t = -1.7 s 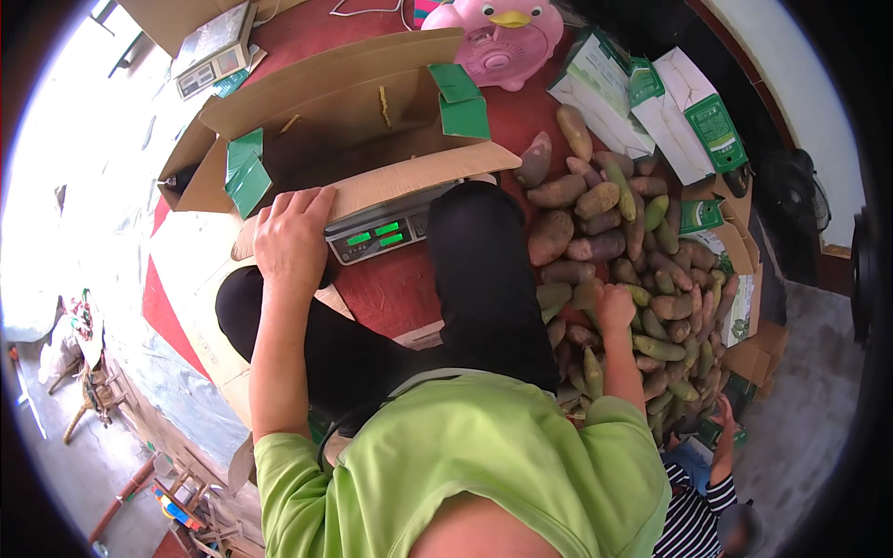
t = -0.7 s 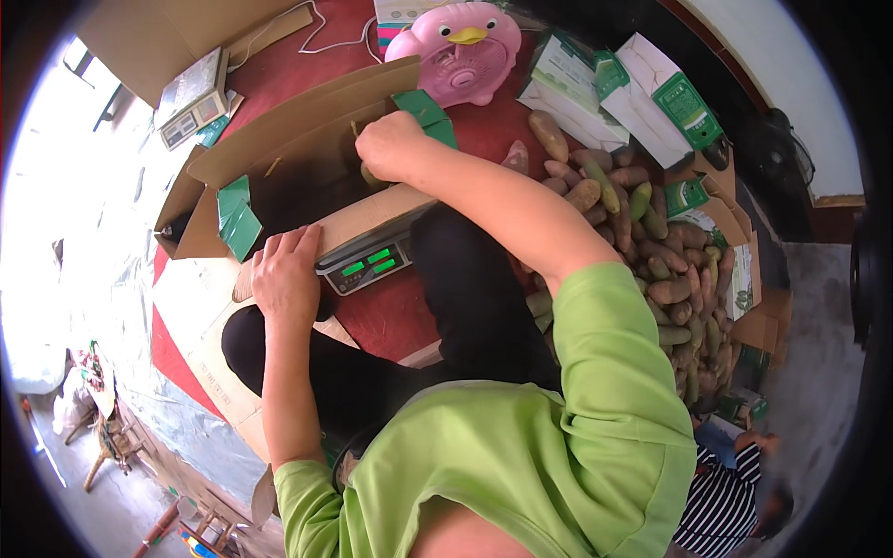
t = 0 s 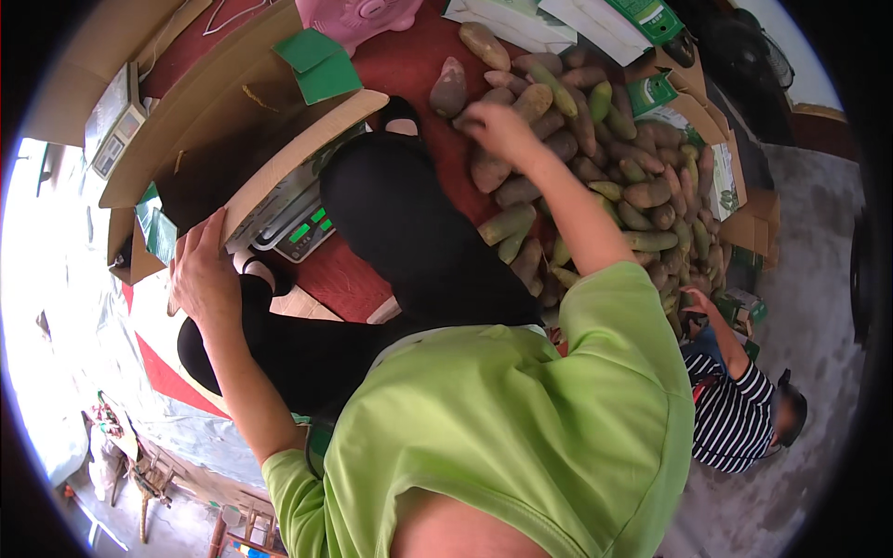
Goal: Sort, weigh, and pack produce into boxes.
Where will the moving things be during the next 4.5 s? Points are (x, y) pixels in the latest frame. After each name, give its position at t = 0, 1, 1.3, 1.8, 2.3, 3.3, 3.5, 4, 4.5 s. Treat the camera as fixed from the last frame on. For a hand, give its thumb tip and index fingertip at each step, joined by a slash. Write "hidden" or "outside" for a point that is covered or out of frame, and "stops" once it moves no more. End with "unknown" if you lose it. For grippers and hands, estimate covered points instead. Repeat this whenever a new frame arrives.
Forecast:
open cardboard produce box with green flaps: (237, 142) (229, 143) (224, 152) (222, 157) (214, 158) (237, 139) (239, 139) (238, 149) (226, 145)
thick green radish: (507, 223) (508, 230) (503, 220) (432, 26) (205, 179) hidden hidden hidden hidden
dark green radish: hidden hidden hidden hidden hidden hidden (547, 211) (542, 213) (523, 192)
right hand: (466, 130)/(466, 125) (512, 232)/(517, 209) (508, 232)/(513, 207) (516, 56)/(541, 15) (247, 153)/(239, 118) (516, 195)/(529, 178) (533, 227)/(559, 212) (533, 236)/(558, 223) (518, 217)/(539, 197)

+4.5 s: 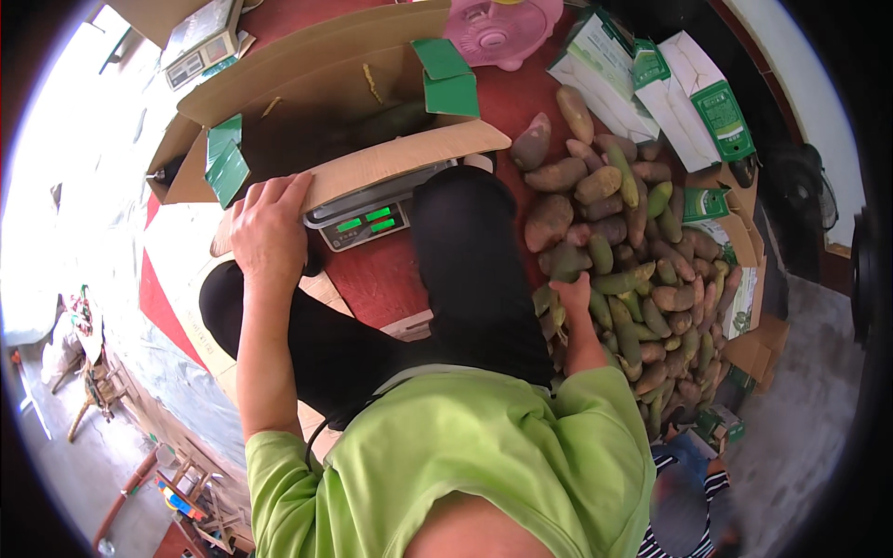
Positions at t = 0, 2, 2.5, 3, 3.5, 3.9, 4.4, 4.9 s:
open cardboard produce box with green flaps: (335, 114) (345, 117) (343, 118) (339, 117) (347, 112) (339, 110) (331, 123) (321, 129)
smooth green radish: hidden hidden hidden hidden (585, 285) (602, 209) (423, 63) (331, 147)
right hand: (553, 282)/(577, 270) (515, 124)/(510, 105) (579, 258)/(587, 236) (588, 254)/(588, 236) (596, 264)/(600, 253) (615, 220)/(632, 203) (471, 73)/(490, 28) (348, 97)/(352, 68)

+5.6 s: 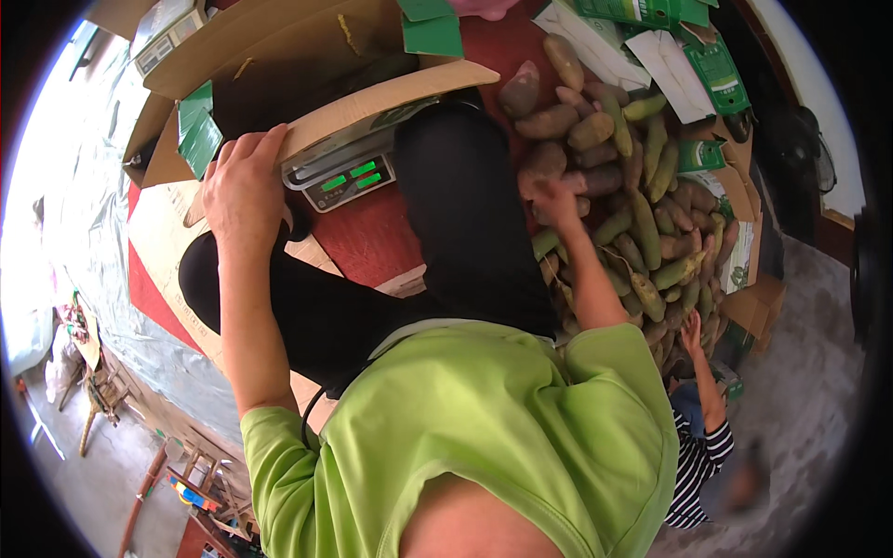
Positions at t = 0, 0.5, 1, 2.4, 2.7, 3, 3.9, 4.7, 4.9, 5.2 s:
green radish with a long root: (646, 296) (646, 296) (647, 295) (645, 113) outside (236, 87) hidden hidden hidden hidden
left hand: (269, 158)/(282, 128) (249, 157)/(238, 130) (244, 159)/(234, 133) (265, 166)/(259, 146) (266, 166)/(260, 144) (263, 168)/(259, 146) (250, 161)/(249, 140) (260, 155)/(242, 134) (242, 153)/(233, 133) (179, 164)/(189, 144)
right hand: (536, 193)/(536, 186) (510, 257)/(511, 253) (606, 263)/(627, 260) (749, 130)/(732, 151) unknown

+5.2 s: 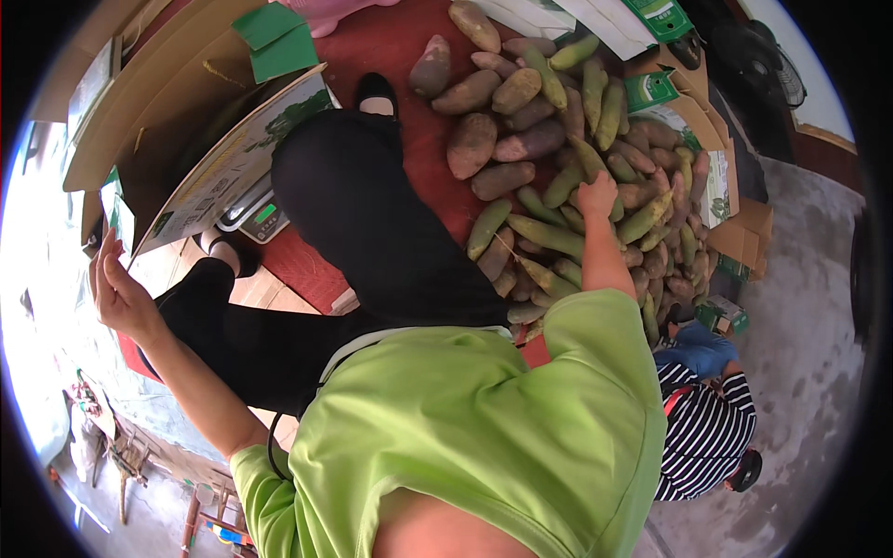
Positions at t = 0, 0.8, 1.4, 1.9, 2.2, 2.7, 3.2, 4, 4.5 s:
long green radish: (596, 170) (583, 172) (543, 128) (222, 32) (175, 123) hidden hidden hidden hidden
slender green radish: hidden hidden hidden hidden (596, 217) (596, 217) (596, 217) (596, 216) (531, 204)
left hand: (105, 254)/(110, 232) (118, 238)/(120, 226) (147, 229)/(147, 227) (147, 229)/(147, 226) (135, 239)/(136, 231) (109, 246)/(109, 236) (82, 263)/(90, 246) stops
right hand: (584, 185)/(597, 174) (593, 208)/(615, 196) (558, 151)/(561, 149) (347, 44)/outside (231, 85)/(222, 33) (478, 176)/(486, 165) (563, 228)/(574, 218) (585, 232)/(601, 235) (548, 183)/(561, 164)

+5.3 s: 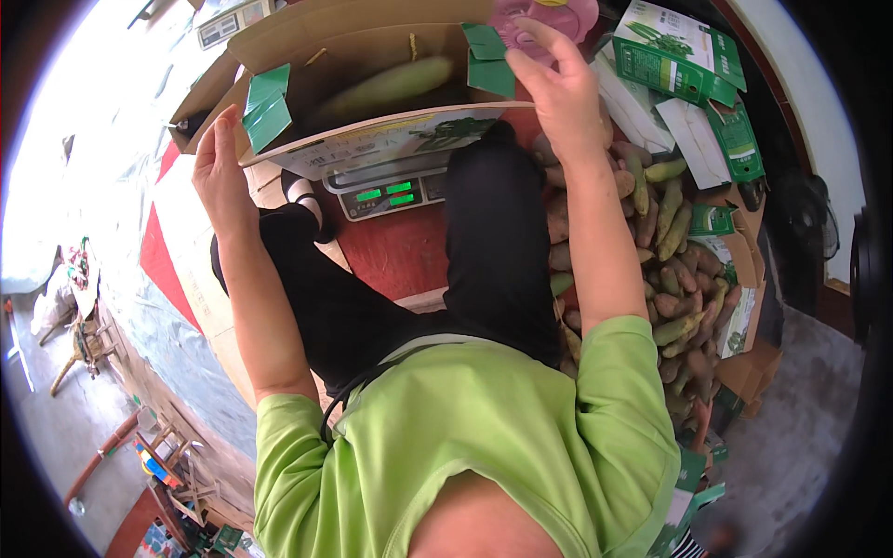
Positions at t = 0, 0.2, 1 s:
left hand: (218, 118)/(232, 108) (211, 119)/(225, 106) (198, 128)/(213, 116)
right hand: (519, 52)/(524, 27) (564, 77)/(564, 68) (520, 39)/(518, 41)

